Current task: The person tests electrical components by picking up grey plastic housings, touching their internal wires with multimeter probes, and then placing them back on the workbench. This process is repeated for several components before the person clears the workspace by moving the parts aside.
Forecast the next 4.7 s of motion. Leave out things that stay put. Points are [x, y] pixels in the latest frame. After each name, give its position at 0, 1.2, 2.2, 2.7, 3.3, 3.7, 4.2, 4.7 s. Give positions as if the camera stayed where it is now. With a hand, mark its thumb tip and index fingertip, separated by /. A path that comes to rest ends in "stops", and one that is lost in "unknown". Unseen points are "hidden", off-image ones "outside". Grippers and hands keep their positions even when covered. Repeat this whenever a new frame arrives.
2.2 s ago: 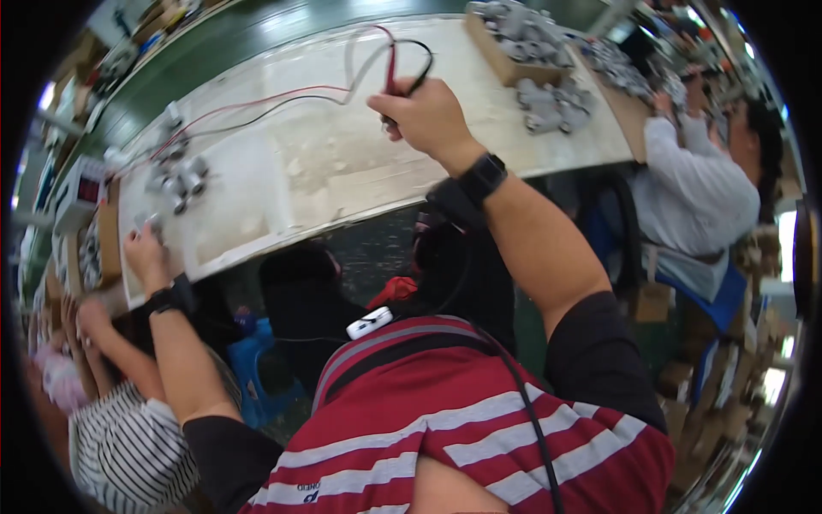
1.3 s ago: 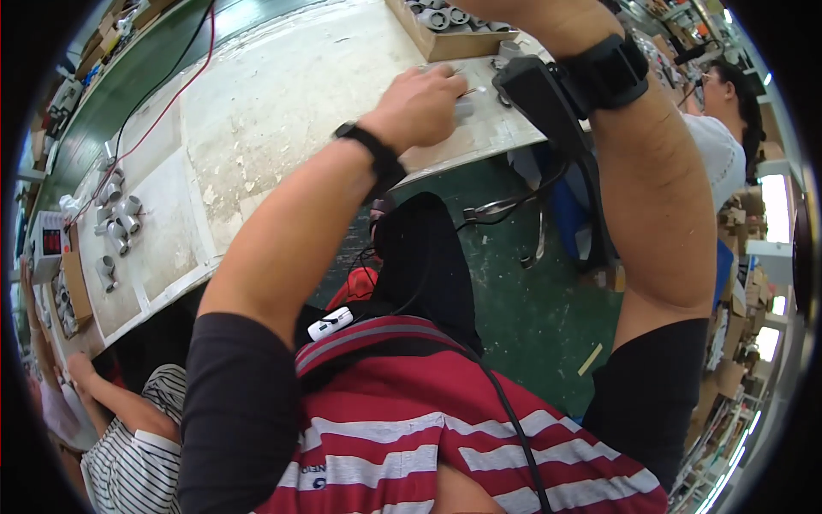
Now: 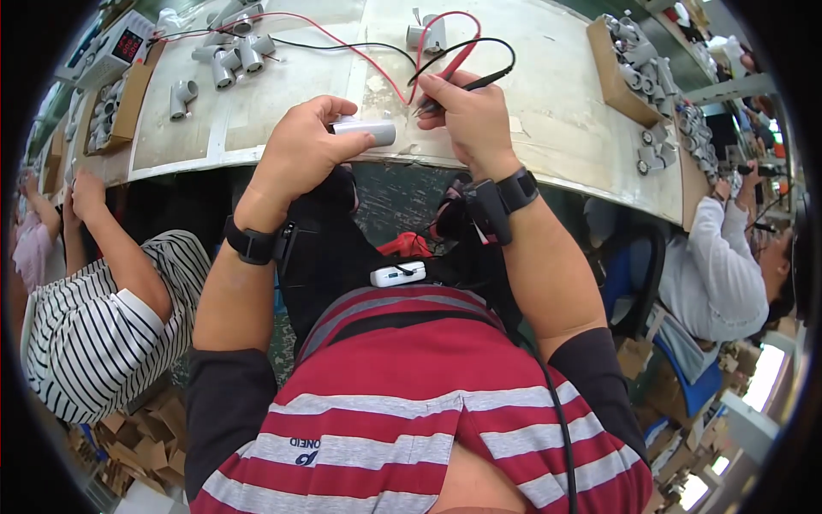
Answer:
red and black test probes: [450, 87] [425, 90] [417, 88] [458, 58] outside [500, 60] [441, 99] [439, 93]
grey plastic housing: [363, 132] [359, 140] [350, 117] [291, 96] [257, 80] stops
grey plastic housing: [428, 35] [428, 35] [428, 35] [428, 35] [439, 32] [417, 130] [398, 149] [398, 146]
left hand: [364, 136]/[354, 113] [365, 151]/[360, 117] [364, 130]/[341, 81] [309, 99]/[276, 74] [451, 53]/[411, 28] [421, 151]/[406, 117] [405, 167]/[399, 137] [409, 165]/[404, 136]
right hand: [427, 76]/[421, 85] [393, 87]/[398, 96] [391, 85]/[394, 95] [428, 48]/[428, 61] outside [480, 45]/[474, 58] [415, 97]/[416, 111] [413, 93]/[417, 104]

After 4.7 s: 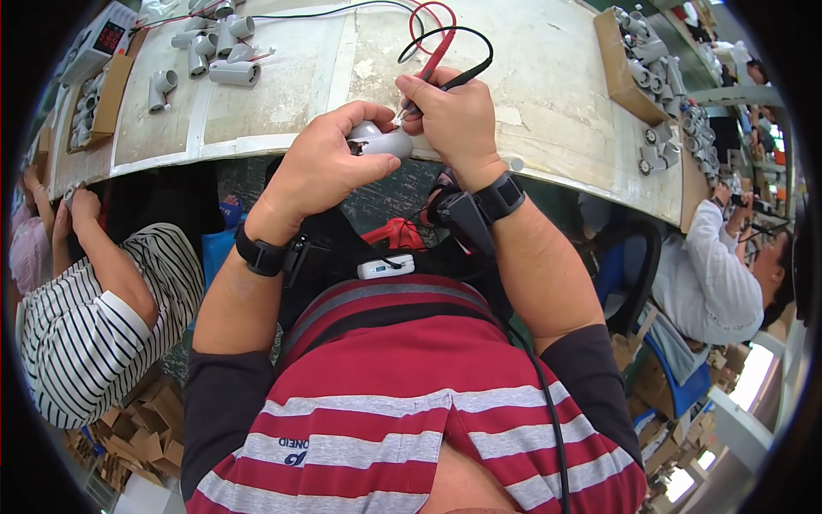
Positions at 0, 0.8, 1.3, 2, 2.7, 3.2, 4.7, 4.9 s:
red and black test probes: [430, 81] [414, 95] [433, 88] [477, 79] [598, 29] [636, 11] [567, 4] [572, 3]
grey plastic housing: [381, 143] [364, 128] [351, 107] [285, 83] [163, 84] stops
left hand: [395, 160]/[391, 127] [364, 144]/[350, 92] [360, 124]/[340, 75] [301, 98]/[255, 72] [425, 135]/[448, 101] [653, 206]/[681, 181] [507, 97]/[544, 89] [470, 80]/[511, 59]
right hand: [402, 81]/[406, 92] [395, 84]/[402, 91] [402, 84]/[407, 94] [448, 61]/[444, 73] [604, 44]/[599, 49] [648, 49]/[633, 44] [581, 20]/[573, 20] [557, 9]/[559, 10]

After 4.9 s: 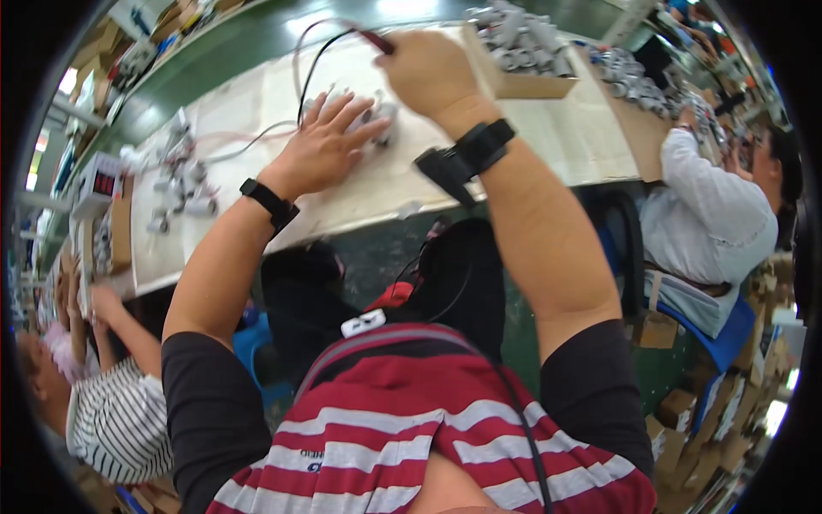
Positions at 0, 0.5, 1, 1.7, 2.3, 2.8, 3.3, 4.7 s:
red and black test probes: [389, 49] [341, 100] [338, 146] [315, 177] [315, 177] [315, 178] [316, 182] [303, 40]
grey plastic housing: hidden [337, 147] [282, 218] [281, 228] [280, 225] [279, 223] [273, 223] [222, 200]
grey plastic housing: hidden [311, 110] [311, 110] [311, 110] [311, 110] [311, 110] [311, 110] [337, 100]
left hand: [360, 155]/[380, 122] [340, 163]/[317, 141] [288, 228]/[269, 204] [289, 239]/[271, 214] [290, 240]/[267, 209] [289, 239]/[266, 209] [276, 234]/[252, 207] [316, 122]/[317, 98]
right hand: [377, 64]/[387, 61] [319, 111]/[331, 116] [318, 145]/[320, 153] [293, 184]/[300, 188] [295, 185]/[303, 189] [295, 185]/[303, 188] [296, 187]/[305, 190] [273, 47]/[291, 57]

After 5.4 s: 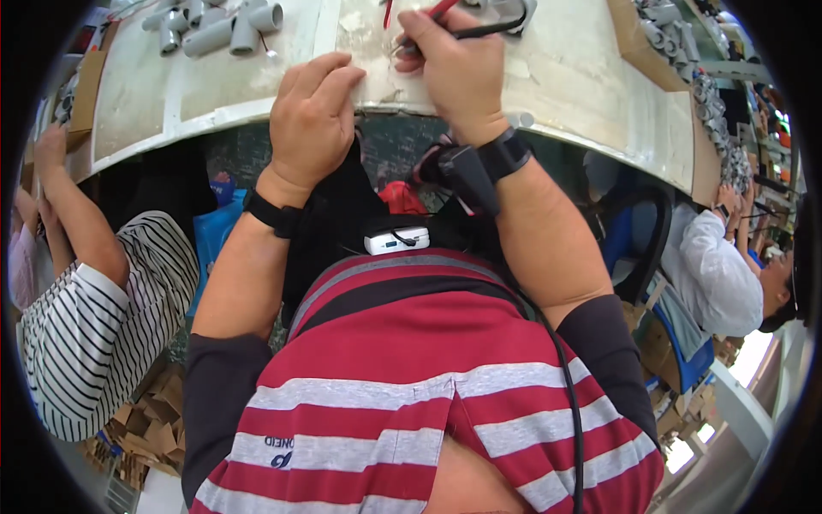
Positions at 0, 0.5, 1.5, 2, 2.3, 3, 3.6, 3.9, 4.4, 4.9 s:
red and black test probes: [439, 26] [427, 43] [383, 65] [392, 65] [427, 71] [469, 46] [510, 41] [488, 52] [450, 43] [515, 71]
grey plastic housing: hidden hidden [273, 212] [273, 212] [273, 212] [273, 212] [286, 200] [299, 212] [262, 247] [348, 67]
left hand: [346, 82]/[357, 66] [311, 69]/[325, 65] [393, 421]/[389, 421] [320, 339]/[317, 331] [285, 266]/[287, 266] [311, 205]/[314, 206] [287, 196]/[284, 205] [300, 207]/[301, 211] [262, 243]/[270, 234] [369, 117]/[310, 74]
right hand: [407, 16]/[404, 25] [407, 13]/[400, 22] [358, 80]/[364, 87] [366, 80]/[372, 86] [399, 83]/[398, 86] [464, 44]/[457, 46] [507, 36]/[508, 33] [482, 47]/[487, 43] [425, 50]/[415, 55] [486, 72]/[476, 80]

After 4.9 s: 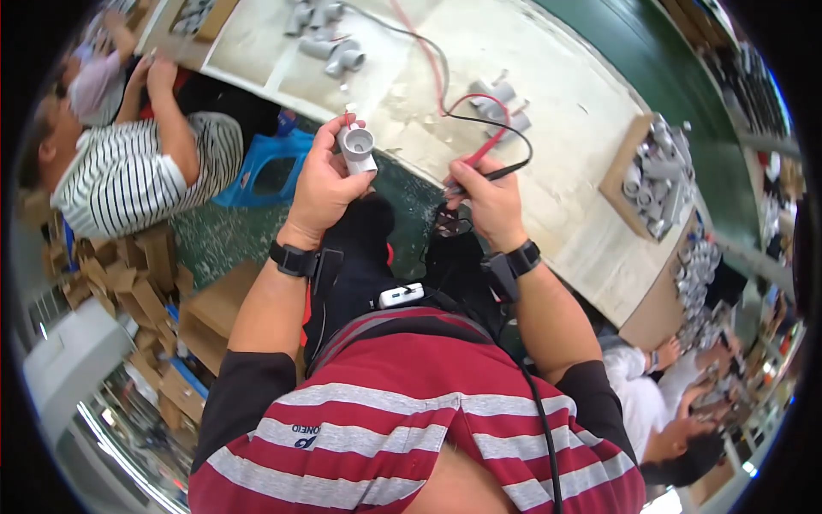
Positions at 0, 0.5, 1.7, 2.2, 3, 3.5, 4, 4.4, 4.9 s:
red and black test probes: [478, 170] [478, 153] [485, 159] [473, 176] [483, 155] [495, 149] [467, 120] [458, 124] [455, 122]
grey plastic housing: [356, 148] [414, 107] [419, 94] [419, 94] [419, 94] [429, 99] [403, 105] [403, 110] [398, 116]
red plastic stool: [308, 302] [308, 302] [351, 291] [373, 258] [399, 201] stops
left hand: [368, 165]/[356, 122] [405, 127]/[409, 80] [355, 296]/[347, 290] [396, 235]/[391, 232] [371, 196]/[378, 191] [414, 96]/[444, 90] [400, 96]/[410, 85] [402, 102]/[408, 85] [397, 109]/[406, 90]
right hand: [455, 164]/[450, 165] [456, 145]/[452, 148] [466, 158]/[473, 149] [449, 167]/[455, 160] [464, 138]/[463, 138] [490, 134]/[487, 131] [452, 107]/[448, 109] [437, 110]/[436, 114] [435, 111]/[436, 117]

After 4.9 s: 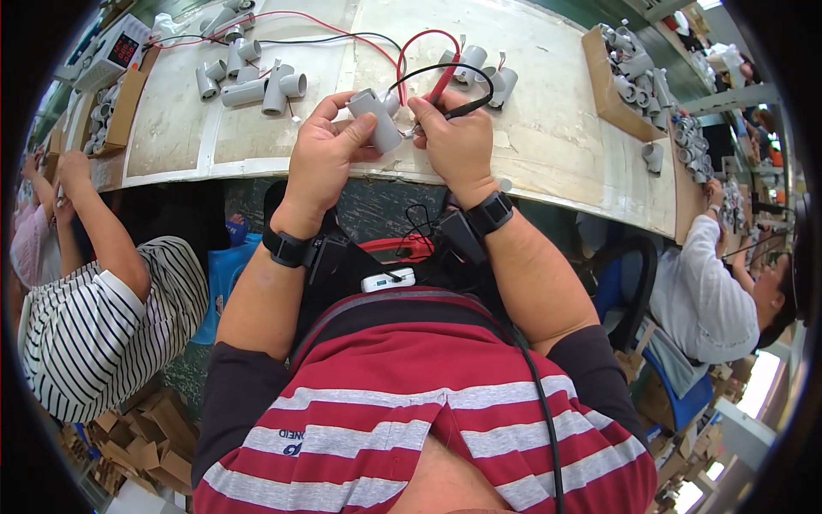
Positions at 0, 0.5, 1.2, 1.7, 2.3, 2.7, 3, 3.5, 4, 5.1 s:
red and black test probes: [439, 105] [440, 104] [441, 108] [442, 106] outside [536, 49] [464, 87] [445, 90] [440, 90] [421, 95]
grey plastic housing: [375, 121] [375, 119] [372, 115] [378, 108] [307, 59] stops
grey plastic housing: [464, 63] [464, 63] [464, 63] [464, 63] [464, 63] [443, 79] [388, 134] [387, 130] [386, 127] [395, 126]
left hand: [369, 115]/[365, 97] [369, 115]/[366, 96] [387, 122]/[365, 96] [381, 121]/[363, 81] [407, 78]/[391, 44] [429, 97]/[418, 53] [380, 152]/[375, 106] unknown
right hand: [413, 102]/[414, 111] [413, 102]/[413, 111] [414, 102]/[415, 112] [415, 100]/[415, 110] outside [514, 28]/[506, 40] [440, 77]/[436, 88] [419, 88]/[418, 95] [414, 89]/[414, 99] [408, 91]/[407, 97]

